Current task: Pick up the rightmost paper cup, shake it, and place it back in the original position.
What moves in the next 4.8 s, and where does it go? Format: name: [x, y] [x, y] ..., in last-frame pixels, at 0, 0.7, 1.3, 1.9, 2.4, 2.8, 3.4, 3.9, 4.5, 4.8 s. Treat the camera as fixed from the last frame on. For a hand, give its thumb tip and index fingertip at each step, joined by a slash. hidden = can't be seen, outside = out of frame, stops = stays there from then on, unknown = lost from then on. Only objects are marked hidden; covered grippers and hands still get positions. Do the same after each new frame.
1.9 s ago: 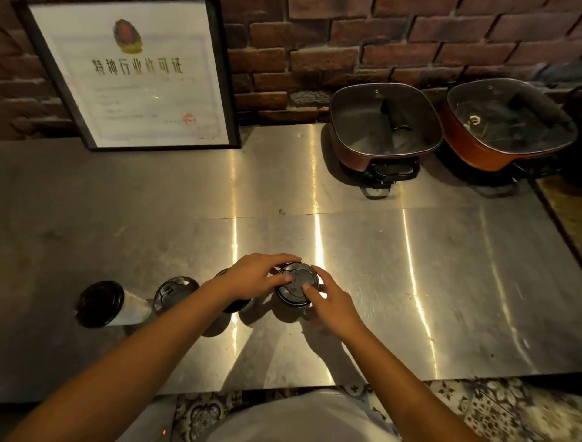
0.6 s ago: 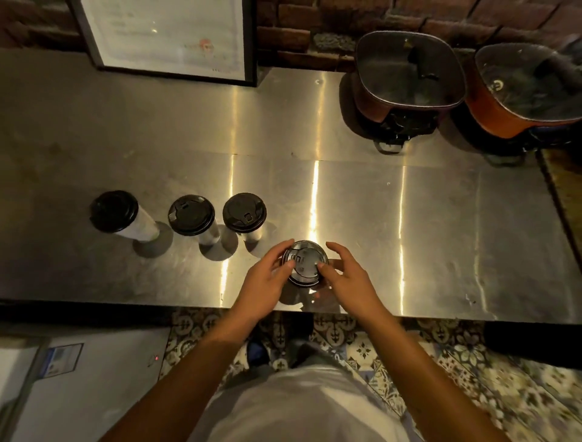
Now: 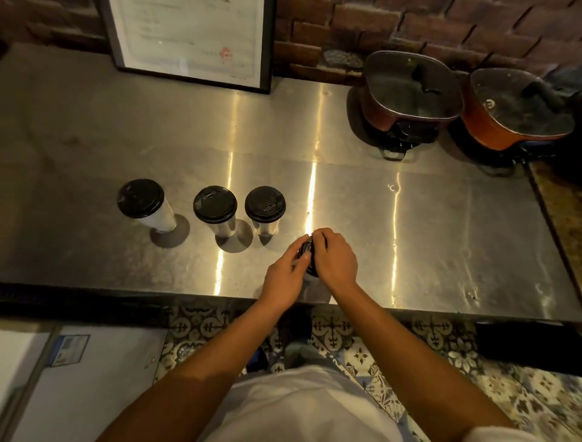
white paper cup with black lid: [309, 259] [309, 257] [302, 250] [360, 239] [396, 222] [407, 198] [403, 192] [421, 190] [401, 206] [404, 209]
left hand: [307, 252]/[305, 234] [304, 258]/[301, 240] [277, 232]/[279, 217] [359, 252]/[353, 221] [379, 200]/[368, 192] [388, 186]/[372, 179] [373, 167]/[368, 172] [400, 191]/[385, 164] [396, 208]/[382, 179] [381, 194]/[365, 184]
right hand: [319, 232]/[314, 235] [303, 229]/[315, 233] [343, 216]/[323, 216] [383, 203]/[358, 201] [422, 195]/[412, 178] [439, 193]/[439, 159] [427, 195]/[432, 158] [449, 182]/[445, 155] [425, 188]/[412, 173] [435, 197]/[429, 171]

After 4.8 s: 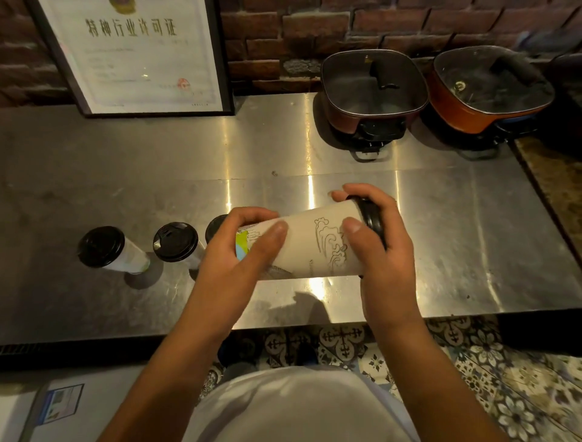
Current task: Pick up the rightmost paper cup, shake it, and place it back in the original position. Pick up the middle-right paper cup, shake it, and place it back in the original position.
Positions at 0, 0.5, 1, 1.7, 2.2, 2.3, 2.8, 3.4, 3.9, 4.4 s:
white paper cup with black lid: [309, 242] [303, 249] [298, 250] [289, 250] [299, 265] [293, 263] [295, 252] [322, 255] [356, 246] [351, 249]
left hand: [282, 229]/[280, 215] [265, 218]/[276, 219] [272, 227]/[270, 223] [259, 222]/[263, 224] [289, 270]/[285, 244] [277, 250]/[274, 238] [256, 237]/[256, 228] [303, 251]/[305, 228] [341, 241]/[344, 223] [256, 269]/[252, 257]
right hand: [347, 222]/[345, 191] [336, 247]/[343, 205] [338, 228]/[332, 205] [325, 234]/[319, 209] [325, 232]/[309, 229] [329, 231]/[317, 221] [317, 252]/[322, 209] [338, 255]/[336, 227] [368, 244]/[368, 224] [307, 224]/[315, 197]

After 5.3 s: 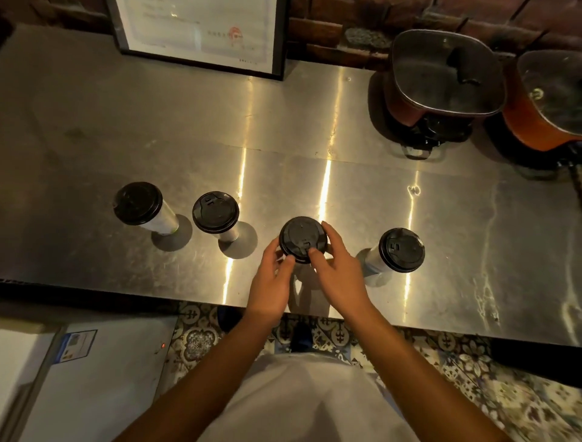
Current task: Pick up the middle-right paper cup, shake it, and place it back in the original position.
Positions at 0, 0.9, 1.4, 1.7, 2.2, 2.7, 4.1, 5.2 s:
white paper cup with black lid: [303, 242] [302, 270] [282, 263] [321, 271] hidden hidden hidden hidden
left hand: [289, 257]/[285, 236] [288, 260]/[291, 254] [285, 259]/[287, 256] [283, 253]/[301, 253] [351, 246]/[323, 182] [407, 302]/[405, 245] [374, 273]/[353, 227] [369, 281]/[365, 226]
right hand: [313, 246]/[323, 219] [302, 241]/[298, 238] [300, 236]/[298, 246] [298, 236]/[310, 233] [431, 185]/[392, 188] [423, 217]/[387, 196] [409, 221]/[394, 210] [425, 229]/[410, 208]

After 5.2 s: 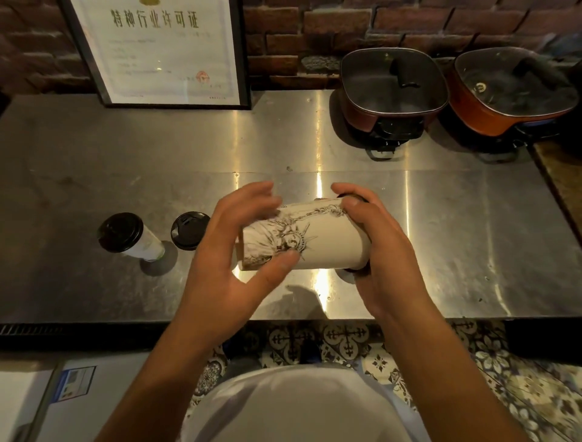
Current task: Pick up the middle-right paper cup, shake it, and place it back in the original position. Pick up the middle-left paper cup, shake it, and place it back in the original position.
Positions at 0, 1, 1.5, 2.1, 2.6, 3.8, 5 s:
white paper cup with black lid: [306, 235] [307, 232] [313, 233] [317, 234] [302, 230] [309, 253] [314, 252]
left hand: [292, 250]/[281, 204] [254, 214]/[263, 210] [264, 217]/[274, 213] [272, 227]/[280, 213] [250, 221]/[248, 208] [294, 249]/[297, 228] [166, 249]/[159, 230]
right hand: [342, 203]/[331, 189] [343, 218]/[342, 181] [351, 218]/[350, 184] [350, 218]/[352, 185] [323, 239]/[334, 182] [317, 259]/[322, 235] [235, 228]/[239, 196]

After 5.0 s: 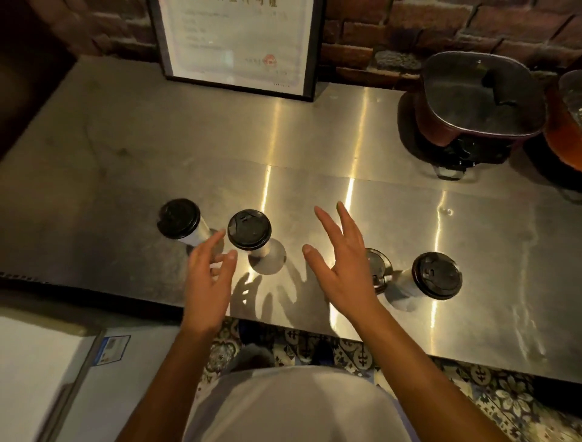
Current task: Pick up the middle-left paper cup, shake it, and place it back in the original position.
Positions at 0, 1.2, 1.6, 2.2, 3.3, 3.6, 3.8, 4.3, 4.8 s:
white paper cup with black lid: [251, 233] [275, 270] [273, 286] [267, 286] [269, 284] [266, 284] [268, 283] [210, 245] [190, 249]
left hand: [231, 252]/[225, 229] [263, 266]/[269, 248] [262, 283]/[267, 262] [260, 280]/[265, 258] [262, 281]/[268, 259] [262, 280]/[270, 258] [252, 273]/[265, 261] [192, 251]/[199, 212] [188, 256]/[187, 214]
right hand: [307, 245]/[315, 209] [287, 270]/[291, 245] [285, 284]/[288, 259] [284, 257]/[285, 248] [281, 251]/[284, 267] [282, 251]/[285, 266] [282, 245]/[291, 254] [280, 200]/[258, 202] [241, 216]/[232, 218]

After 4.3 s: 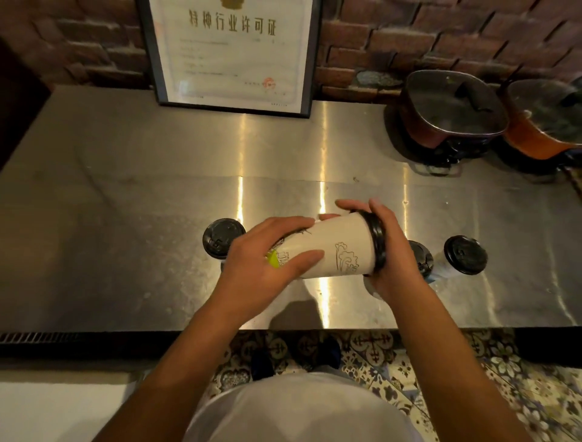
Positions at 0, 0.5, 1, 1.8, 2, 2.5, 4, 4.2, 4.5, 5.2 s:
white paper cup with black lid: [327, 246] [332, 249] [345, 247] [341, 261] [329, 265] [335, 263] [345, 259] [337, 262] [332, 261] [339, 245]
left hand: [317, 254]/[313, 218] [331, 255]/[316, 219] [341, 254]/[320, 218] [327, 262]/[328, 243] [289, 233]/[305, 248] [310, 252]/[317, 241] [311, 282]/[300, 224] [294, 255]/[291, 253] [303, 283]/[296, 232] [286, 237]/[267, 212]
right hand: [368, 200]/[338, 206] [357, 216]/[334, 221] [376, 221]/[360, 213] [365, 230]/[344, 228] [348, 261]/[348, 226] [365, 245]/[358, 224] [378, 235]/[361, 227] [372, 252]/[363, 224] [370, 242]/[356, 226] [359, 259]/[374, 209]

